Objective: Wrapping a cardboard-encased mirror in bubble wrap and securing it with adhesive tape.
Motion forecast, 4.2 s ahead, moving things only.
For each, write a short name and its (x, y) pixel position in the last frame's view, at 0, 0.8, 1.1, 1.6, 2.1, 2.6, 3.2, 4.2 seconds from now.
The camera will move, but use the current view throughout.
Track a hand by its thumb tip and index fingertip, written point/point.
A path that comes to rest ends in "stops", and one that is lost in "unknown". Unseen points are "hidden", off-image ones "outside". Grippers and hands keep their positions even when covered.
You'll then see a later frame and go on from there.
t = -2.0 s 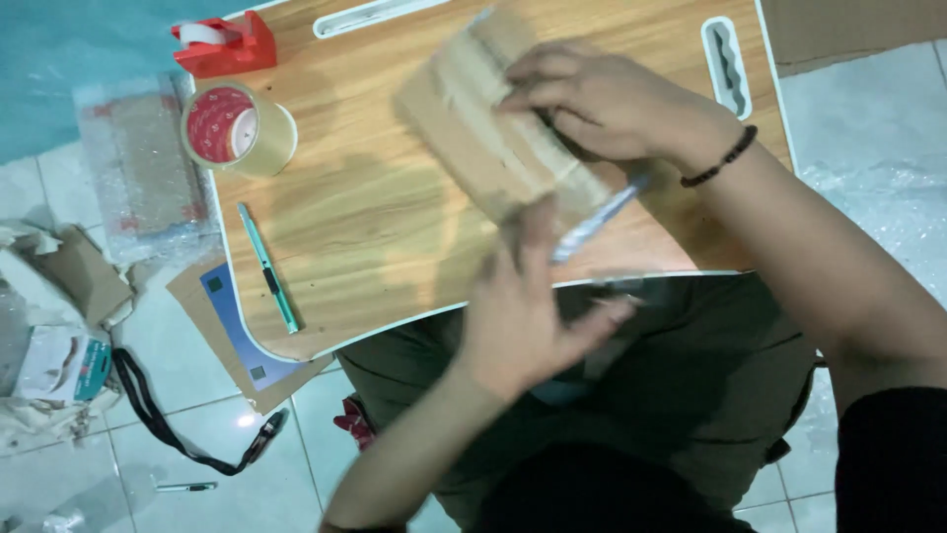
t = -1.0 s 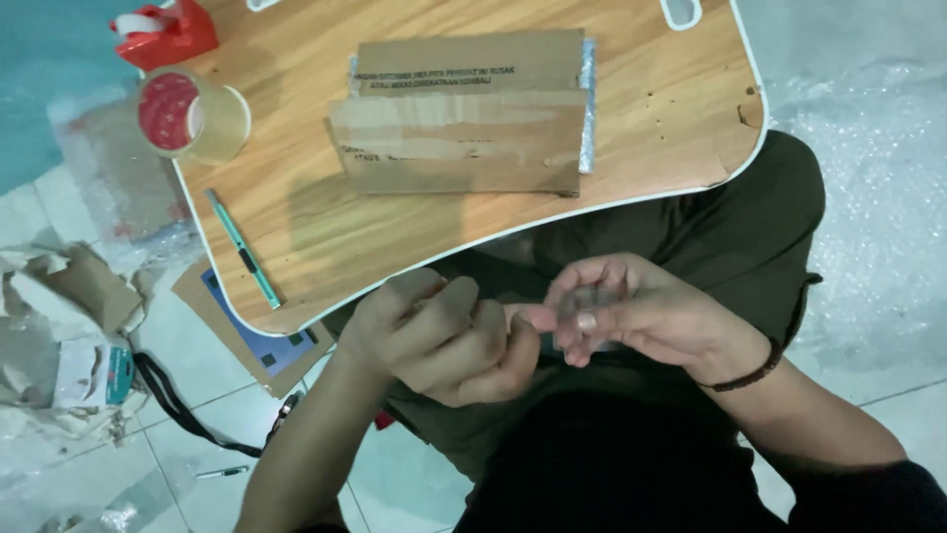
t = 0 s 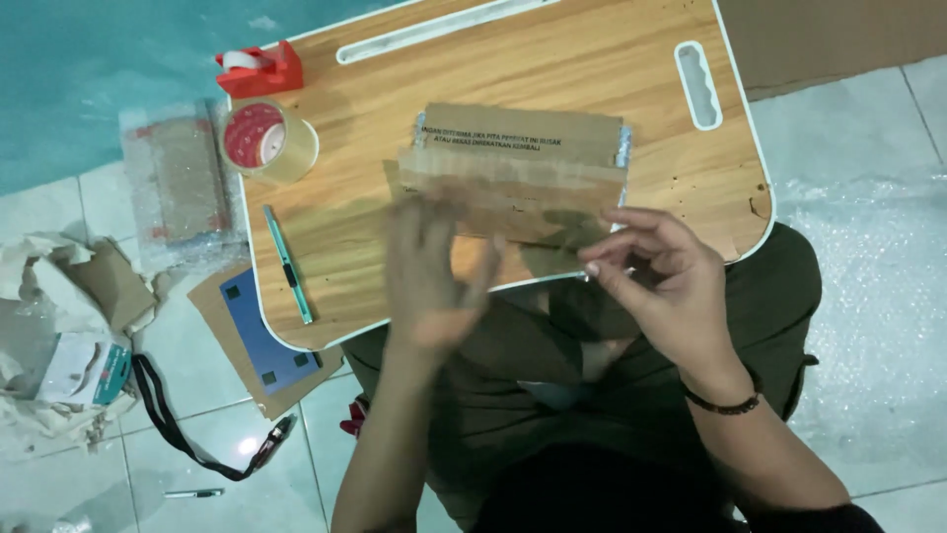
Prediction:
cardboard-encased mirror: (512, 175) (490, 181) (481, 178) stops
strip of clear tape: (570, 266) (517, 189) (497, 184) (492, 168) stops
left hand: (507, 242)/(477, 197) (528, 244)/(466, 162) (498, 202)/(472, 182) (473, 186)/(467, 179) (461, 187)/(459, 180) (462, 196)/(458, 184) (458, 195)/(455, 187) (465, 199)/(462, 194)
right hand: (582, 273)/(596, 222) (545, 186)/(538, 169) (521, 189)/(509, 172) (521, 173)/(517, 151) (527, 165)/(522, 120) (531, 164)/(535, 122) (528, 165)/(530, 126) (525, 164)/(528, 113)

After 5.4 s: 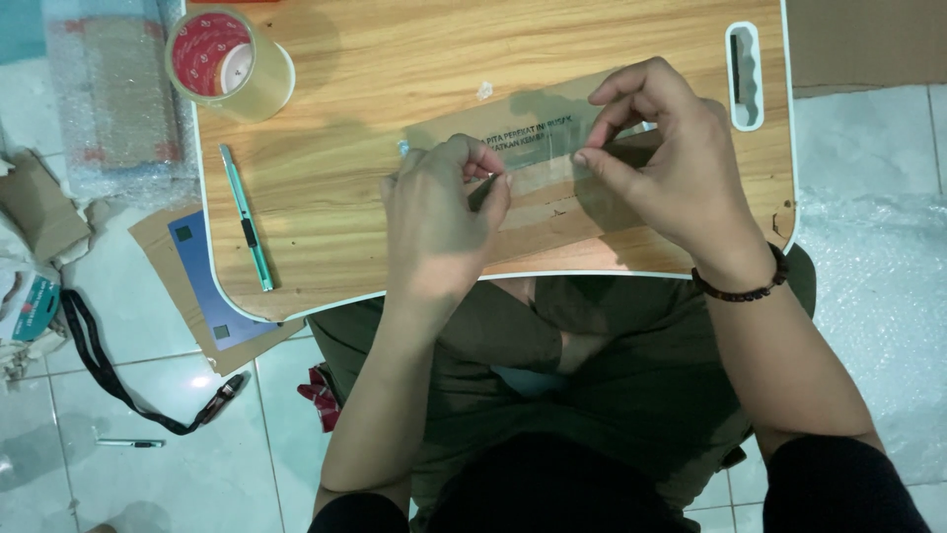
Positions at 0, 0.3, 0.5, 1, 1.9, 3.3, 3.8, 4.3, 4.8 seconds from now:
cardboard-encased mirror: (525, 163) (526, 162) (527, 161) (536, 163) (553, 172) (542, 184) (543, 208) (550, 205) (547, 191)
left hand: (503, 188)/(498, 180) (502, 190)/(484, 132) (501, 195)/(489, 130) (513, 192)/(505, 108) (483, 203)/(467, 156) (510, 222)/(435, 197) (509, 232)/(495, 201) (506, 223)/(508, 166) (528, 201)/(515, 140)
right hand: (580, 156)/(598, 97) (585, 160)/(611, 87) (596, 170)/(618, 85) (592, 178)/(605, 89) (606, 187)/(618, 126) (586, 225)/(646, 144) (577, 284)/(633, 219) (616, 282)/(601, 259) (640, 258)/(623, 227)

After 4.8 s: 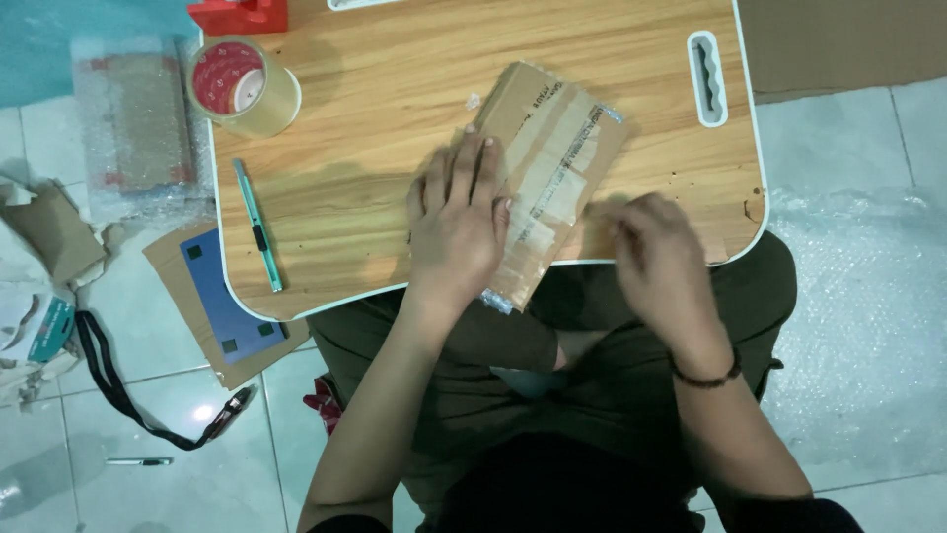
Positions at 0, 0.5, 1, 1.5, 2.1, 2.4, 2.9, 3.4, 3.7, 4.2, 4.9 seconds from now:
cardboard-encased mirror: (525, 185) (516, 187) (513, 190) (515, 190) (515, 194) (512, 196) stops
left hand: (508, 195)/(494, 141) (507, 209)/(501, 145) (523, 219)/(535, 151) (547, 235)/(543, 159) (572, 254)/(545, 159) (581, 265)/(547, 164) (575, 275)/(549, 169) (560, 273)/(557, 170) (560, 280)/(578, 182) (563, 275)/(568, 176) (521, 317)/(485, 253)
right hand: (614, 241)/(597, 213) (584, 218)/(594, 169) (578, 226)/(588, 166) (573, 227)/(587, 162) (576, 230)/(587, 165) (575, 233)/(585, 173) (574, 231)/(581, 175) (574, 228)/(578, 171) (576, 231)/(578, 174) (580, 229)/(585, 167) (616, 181)/(622, 168)

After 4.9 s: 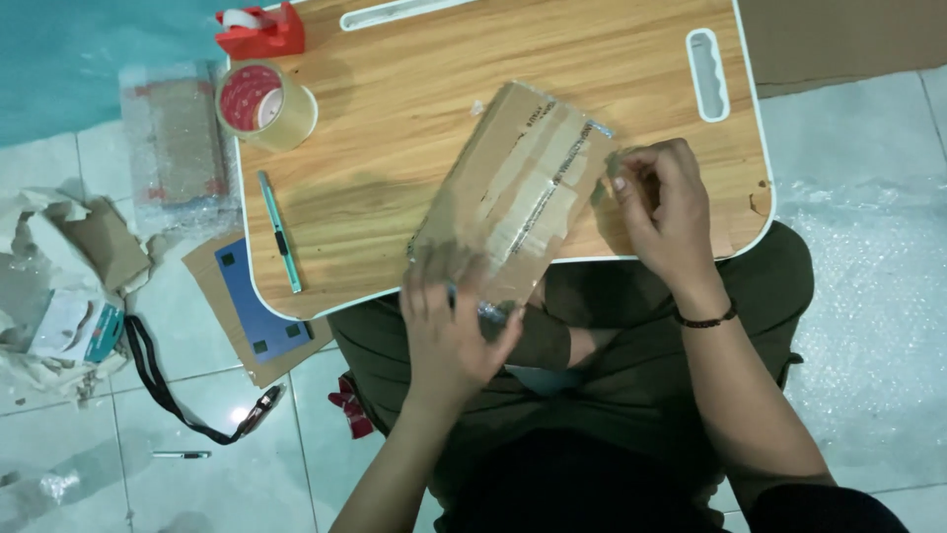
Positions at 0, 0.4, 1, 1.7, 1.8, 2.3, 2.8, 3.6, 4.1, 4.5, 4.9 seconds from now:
left hand: (530, 312)/(492, 251) (528, 285)/(526, 227) (554, 305)/(526, 220) (591, 240)/(542, 177) (587, 239)/(544, 178) (544, 291)/(514, 234) (556, 247)/(534, 195) (552, 243)/(534, 194) (536, 267)/(514, 211) (525, 300)/(510, 230) (537, 298)/(517, 240)
right hand: (618, 177)/(623, 163) (604, 181)/(610, 165) (524, 206)/(578, 108) (573, 170)/(583, 114) (573, 170)/(584, 112) (566, 173)/(585, 114) (564, 175)/(585, 114) (565, 181)/(579, 120) (563, 178)/(578, 121) (536, 181)/(583, 111) (583, 152)/(593, 104)

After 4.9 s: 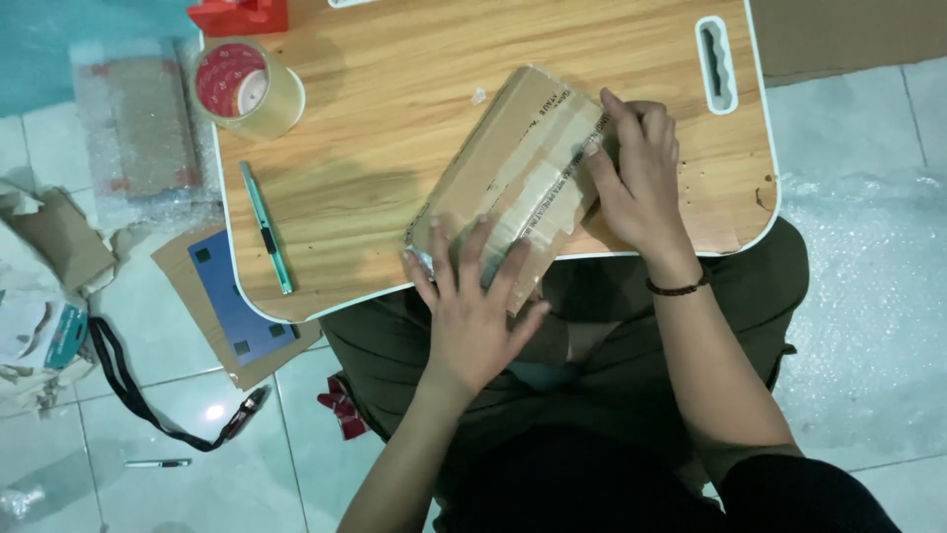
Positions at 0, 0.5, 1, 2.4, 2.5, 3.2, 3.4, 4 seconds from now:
cardboard-encased mirror: (513, 185) (514, 181) (533, 211) (533, 126) (534, 129) (518, 153) stops
bubble wrap sheet: (873, 296) (873, 296) (873, 296) (873, 296) (873, 296) (873, 296) (873, 296) (908, 344)
left hand: (542, 301)/(522, 240) (458, 275)/(450, 225) (372, 230)/(405, 205) (471, 132)/(434, 70) (467, 135)/(431, 76) (533, 324)/(526, 348) (541, 330)/(535, 340) (540, 339)/(532, 339)
right hand: (594, 148)/(605, 96) (669, 146)/(663, 104) (645, 223)/(654, 175) (611, 288)/(605, 267) (623, 268)/(616, 251) (567, 353)/(567, 351) (593, 344)/(597, 346) (844, 320)/(872, 315)

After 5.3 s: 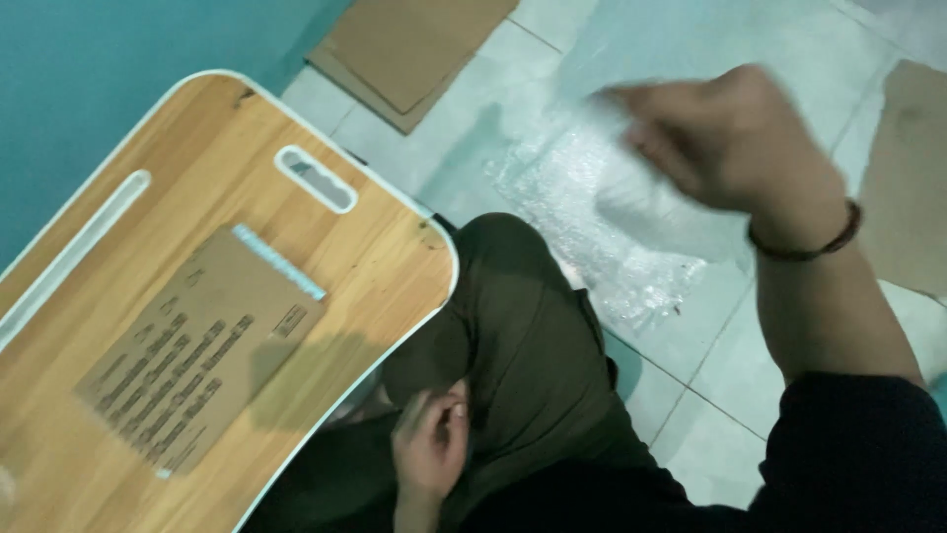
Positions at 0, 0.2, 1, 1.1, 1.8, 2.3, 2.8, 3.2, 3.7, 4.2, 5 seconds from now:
cardboard-encased mirror: (201, 349) (201, 349) (201, 349) (201, 349) (201, 349) (200, 329) (259, 228) (459, 130) (441, 179) (438, 221) (192, 374)
bubble wrap sheet: (673, 126) (408, 216) (86, 487) (97, 473) (174, 427) (49, 498) (85, 459) (139, 420) (236, 370) (191, 343) (166, 379)
left hand: (456, 411)/(457, 405) (390, 439)/(356, 361) outside outside outside/(231, 464) outside/(181, 511) (188, 507)/(185, 477) (225, 485)/(218, 436) (392, 516)/(399, 471) (238, 465)/(171, 452) (208, 471)/(178, 451)
right hand: (622, 137)/(609, 115) (423, 320)/(401, 309) (453, 348)/(454, 337) (446, 356)/(432, 344) (432, 332)/(436, 345) (285, 272)/(288, 270) (416, 164)/(388, 159) (548, 145)/(527, 112) (506, 224)/(477, 197) (485, 265)/(448, 229) (318, 336)/(285, 293)

